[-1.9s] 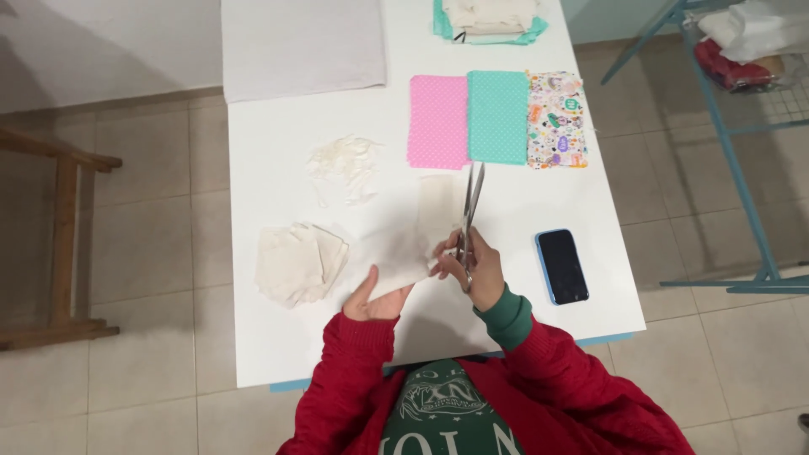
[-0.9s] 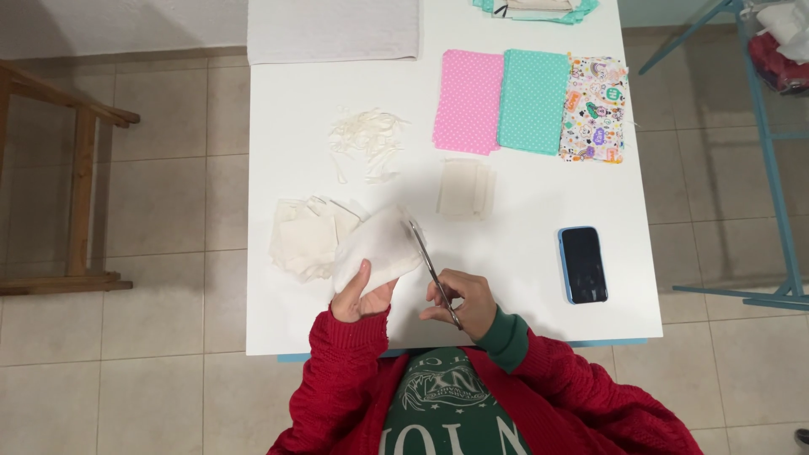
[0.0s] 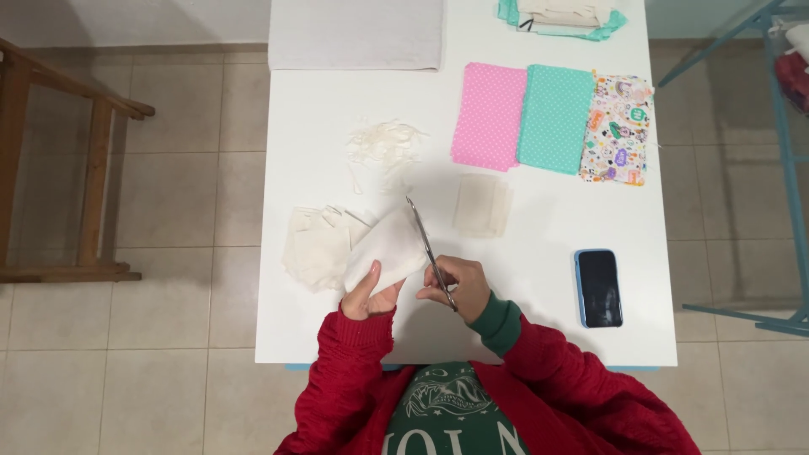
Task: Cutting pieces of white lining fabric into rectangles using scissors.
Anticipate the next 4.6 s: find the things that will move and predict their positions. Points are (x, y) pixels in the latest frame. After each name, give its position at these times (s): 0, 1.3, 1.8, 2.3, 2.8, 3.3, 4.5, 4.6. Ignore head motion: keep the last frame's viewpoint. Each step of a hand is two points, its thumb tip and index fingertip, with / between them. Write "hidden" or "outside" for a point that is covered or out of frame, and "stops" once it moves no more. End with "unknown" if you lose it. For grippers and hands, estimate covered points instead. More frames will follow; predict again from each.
metal scissors: (430, 253) (424, 201) (464, 213) (427, 283) (423, 281) (423, 278) (417, 260) (415, 255)
white lining fabric piece: (388, 249) (393, 287) (391, 236) (370, 241) (368, 250) (369, 250) (366, 244) (366, 243)
left hand: (379, 264)/(373, 229) (393, 283)/(383, 281) (349, 241)/(393, 227) (366, 259)/(378, 223) (368, 269)/(364, 229) stops
right hand: (414, 297)/(429, 285) (403, 260)/(415, 233) (419, 246)/(440, 239) (410, 330)/(418, 302) (405, 327)/(415, 304) (407, 327)/(421, 310) (401, 307)/(413, 287) (400, 305)/(413, 286)

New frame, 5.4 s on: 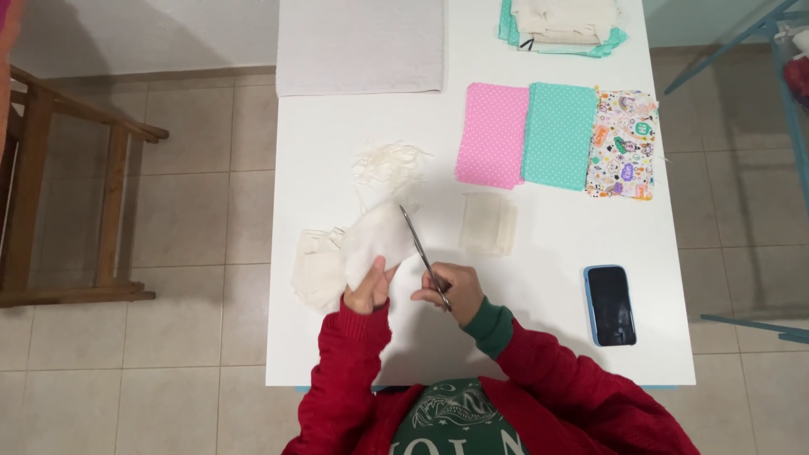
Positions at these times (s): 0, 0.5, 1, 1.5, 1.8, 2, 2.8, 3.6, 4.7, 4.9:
metal scissors: (423, 255) (452, 240) (461, 270) (383, 201) (388, 157) (393, 151) (448, 204) (438, 276) (433, 255) (439, 232)
white lining fabric piece: (378, 243) (340, 252) (327, 238) (326, 223) (333, 229) (334, 230) (383, 260) (383, 268) (389, 247) (364, 248)
left hand: (375, 260)/(374, 237) (336, 269)/(336, 264) (324, 252)/(328, 252) (325, 246)/(322, 236) (332, 248)/(328, 238) (332, 249)/(327, 237) (384, 262)/(368, 237) (373, 281)/(363, 252) (381, 254)/(373, 233) (369, 244)/(359, 232)
right hand: (410, 295)/(428, 292) (444, 258)/(449, 270) (452, 292)/(456, 299) (366, 232)/(379, 216) (373, 190)/(389, 180) (378, 183)/(394, 172) (412, 250)/(431, 235) (434, 321)/(438, 299) (426, 296)/(433, 284) (429, 256)/(438, 263)

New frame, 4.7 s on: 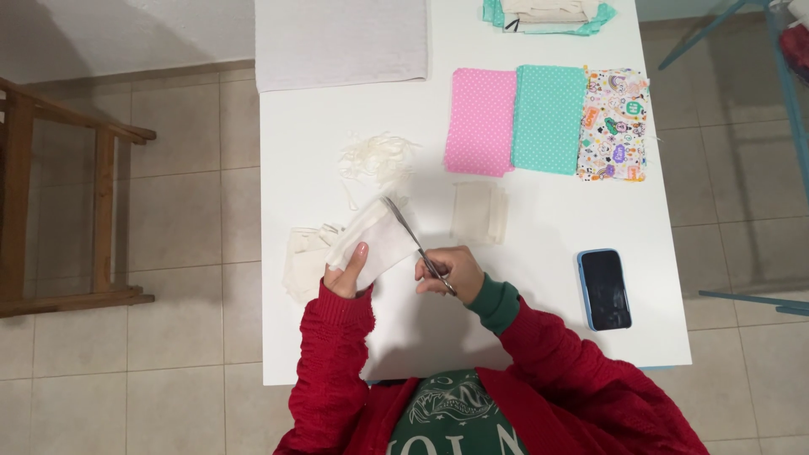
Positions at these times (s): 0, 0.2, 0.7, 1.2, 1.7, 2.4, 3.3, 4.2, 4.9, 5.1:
metal scissors: (420, 248) (426, 224) (469, 262) (529, 276) (512, 238) (515, 209) (412, 287) (411, 288) (409, 278) (409, 276)
white lining fabric piece: (375, 241) (350, 244) (307, 270) stops
white lining fabric piece: (479, 212) (479, 212) (479, 212) (479, 212) (465, 203) (458, 229) (335, 257) (324, 264) (329, 265) (331, 264)
left hand: (367, 249)/(359, 228) (354, 240)/(344, 228) (373, 233)/(358, 217) (443, 186)/(438, 183) (432, 180)/(433, 180) (405, 223)/(413, 213) (343, 246)/(350, 220) (322, 249)/(337, 215) (328, 249)/(341, 216) (329, 248)/(345, 215)
right hand: (414, 289)/(421, 277) (417, 248)/(427, 255) (459, 283)/(462, 280) (512, 294)/(512, 289) (494, 258)/(494, 250) (470, 240)/(493, 229) (394, 335)/(401, 307) (394, 334)/(399, 306) (395, 322)/(406, 307) (394, 320)/(410, 309)

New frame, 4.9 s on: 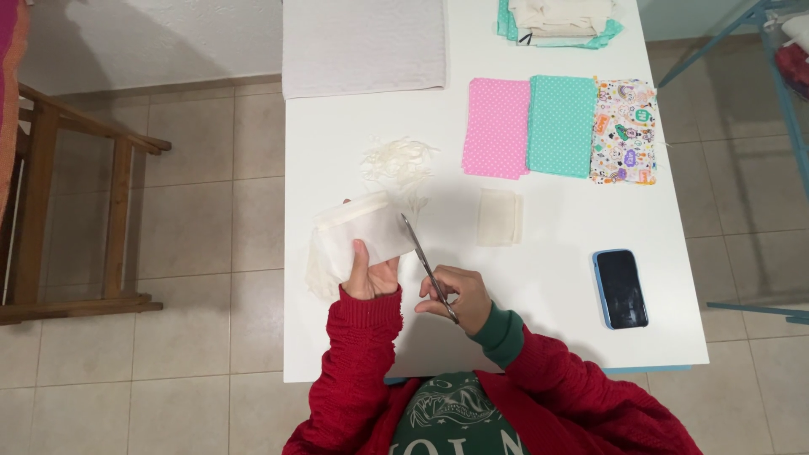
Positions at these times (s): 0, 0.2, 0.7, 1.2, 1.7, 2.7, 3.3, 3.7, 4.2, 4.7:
metal scissors: (427, 267) (427, 265) (428, 254) (428, 251) (442, 218) (488, 221) (445, 277) (442, 275) (440, 271) (437, 263)
white lining fabric piece: (365, 231) (366, 230) (379, 235) (380, 232) (386, 229) (392, 245) (386, 252) (383, 252) (386, 254) (388, 258)
left hand: (351, 235)/(362, 206) (352, 235)/(366, 205) (366, 239)/(379, 213) (369, 236)/(378, 210) (389, 246)/(380, 237) (378, 240)/(381, 218) (367, 254)/(372, 234) (365, 250)/(372, 230) (369, 249)/(375, 227) (366, 261)/(371, 247)
right hand: (413, 309)/(423, 295) (413, 307)/(427, 298) (413, 300)/(423, 281) (409, 290)/(424, 281) (438, 236)/(429, 241) (443, 247)/(461, 239) (429, 316)/(434, 292) (429, 315)/(434, 298) (429, 313)/(440, 305) (426, 307)/(434, 289)

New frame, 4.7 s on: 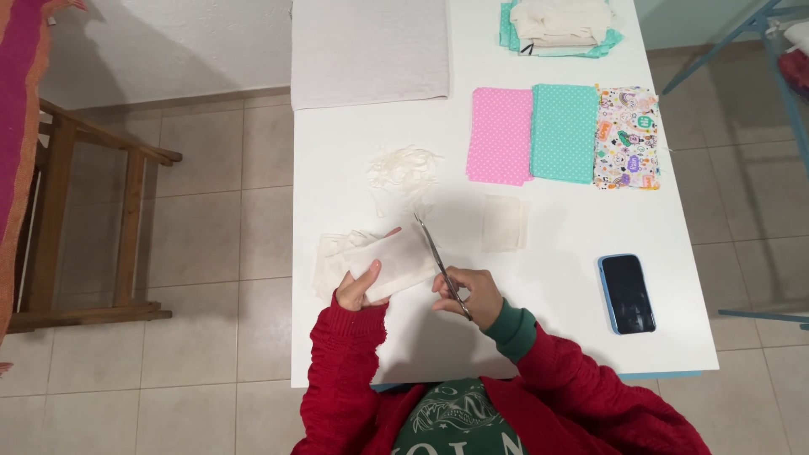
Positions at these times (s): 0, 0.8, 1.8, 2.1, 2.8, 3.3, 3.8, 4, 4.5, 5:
metal scissors: (441, 267) (440, 264) (452, 237) (501, 259) (552, 283) (549, 277) (548, 234) (519, 224) (475, 283) (468, 302)
white lining fabric piece: (393, 263) (395, 265) (356, 267) (340, 269) stops
white lining fabric piece: (506, 224) (506, 224) (506, 224) (506, 224) (506, 224) (497, 231) (508, 230) (473, 250) (411, 258) (404, 258)
left hand: (371, 266)/(376, 252) (376, 265)/(379, 253) (352, 270)/(339, 261) (437, 260)/(418, 235) (436, 174)/(417, 148) (476, 225)/(468, 217) (443, 227)/(443, 208) (423, 248)/(426, 237) (381, 252)/(386, 248) (373, 249)/(381, 244)
right hand: (430, 311)/(438, 293) (429, 308)/(436, 289) (448, 244)/(441, 259) (490, 270)/(485, 281) (539, 294)/(535, 302) (535, 293)/(533, 300) (509, 261)/(521, 251) (479, 256)/(497, 246) (470, 327)/(467, 304) (457, 340)/(458, 316)

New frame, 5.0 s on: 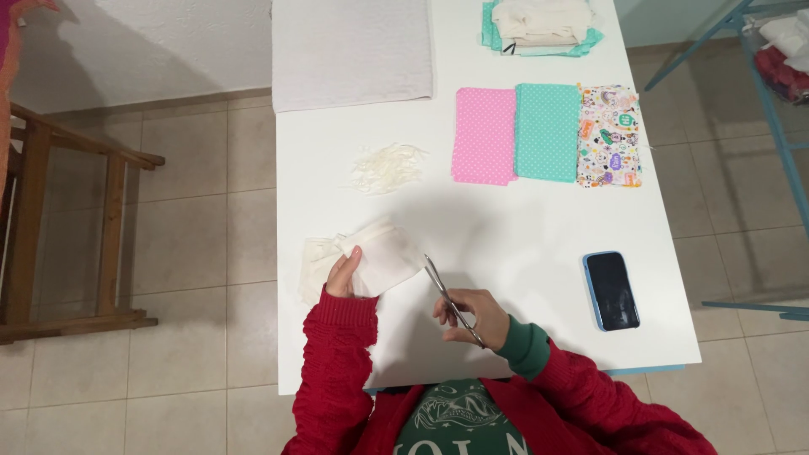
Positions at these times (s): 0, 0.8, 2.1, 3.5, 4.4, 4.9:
metal scissors: (449, 301) (434, 288) (432, 267) (399, 214) (445, 295) (441, 292)
white lining fabric piece: (382, 258) (374, 260) (388, 257) (384, 236) (371, 260) (367, 267)
left hand: (355, 250)/(363, 245) (349, 254)/(357, 245) (360, 255)/(366, 249) (365, 243)/(398, 227) (347, 244)/(365, 217) (343, 246)/(367, 227)
right hand: (438, 339)/(440, 315) (426, 328)/(436, 316) (422, 308)/(430, 289) (397, 247)/(404, 232) (440, 335)/(432, 315) (430, 335)/(431, 311)

